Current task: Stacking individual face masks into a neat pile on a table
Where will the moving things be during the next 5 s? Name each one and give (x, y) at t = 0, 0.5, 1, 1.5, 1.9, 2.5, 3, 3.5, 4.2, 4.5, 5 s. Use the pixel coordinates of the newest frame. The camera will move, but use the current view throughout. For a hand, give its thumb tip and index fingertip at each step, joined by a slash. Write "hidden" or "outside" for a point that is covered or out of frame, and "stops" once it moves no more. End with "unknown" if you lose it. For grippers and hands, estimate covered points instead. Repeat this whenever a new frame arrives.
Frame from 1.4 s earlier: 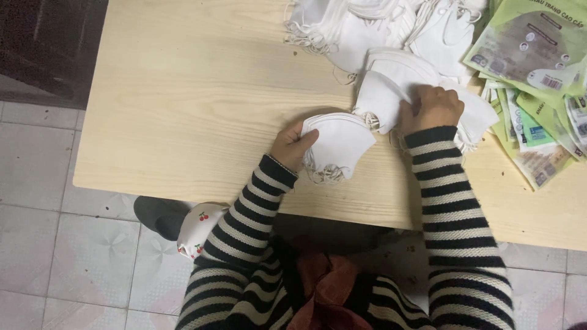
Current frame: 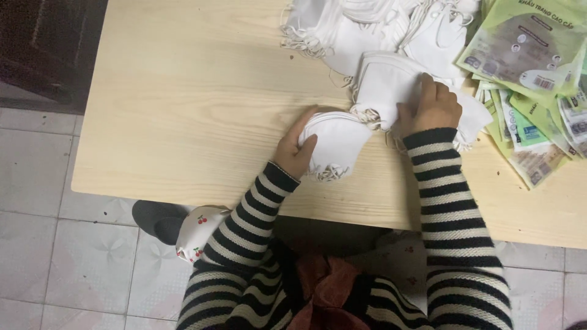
stack of white face masks: (335, 142) (333, 142) (321, 144) (330, 147) (314, 147) (332, 144) (329, 143) (328, 141) (316, 147) (328, 145) (331, 142)
white folded face mask: (385, 90) (392, 91) (374, 119) (334, 139) (350, 124) (334, 143) hidden hidden hidden hidden hidden
white folded face mask: hidden hidden (392, 77) (392, 77) (392, 77) (392, 77) (387, 88) (387, 89) (350, 125) (332, 139) hidden
left hand: (313, 131)/(314, 105) (313, 133)/(323, 126) (311, 121)/(317, 118) (303, 128)/(311, 134) (301, 121)/(313, 125) (304, 131)/(308, 136) (312, 123)/(316, 119) (310, 125)/(314, 118) (302, 120)/(312, 120) stops
right hand: (403, 107)/(426, 76) (424, 95)/(429, 79) (398, 105)/(406, 93) (359, 126)/(365, 120) (380, 110)/(383, 106) (368, 113)/(373, 110) (411, 103)/(426, 82) (417, 96)/(422, 90) (374, 119)/(379, 119) (354, 134)/(359, 132) (408, 104)/(433, 76)

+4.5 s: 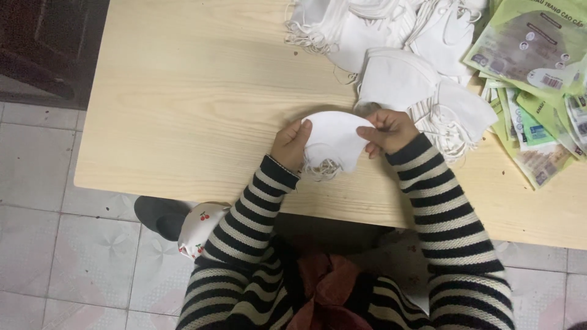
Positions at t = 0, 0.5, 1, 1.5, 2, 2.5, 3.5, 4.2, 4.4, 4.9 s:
stack of white face masks: (332, 143) (335, 140) (334, 141) (318, 143) (326, 145) (319, 148) (329, 143) (330, 140) (333, 140) (336, 141)
white folded face mask: (396, 79) (394, 82) (403, 85) (366, 121) (340, 137) (357, 125) (332, 136) (331, 136) hidden hidden
left hand: (308, 118)/(320, 121) (309, 121)/(318, 121) (310, 124)/(321, 130) (307, 120)/(316, 121) (300, 116)/(312, 116) (305, 121)/(315, 122) (298, 114)/(310, 120) (308, 126)/(296, 100) (313, 130)/(315, 109) (314, 128)/(325, 124)
right hand: (358, 132)/(363, 131) (413, 103)/(438, 74) (438, 83)/(443, 82) (387, 107)/(390, 99) (368, 128)/(370, 120) (385, 114)/(387, 100) (363, 121)/(366, 117) (362, 121)/(364, 117) (401, 86)/(408, 76) (422, 81)/(426, 75)

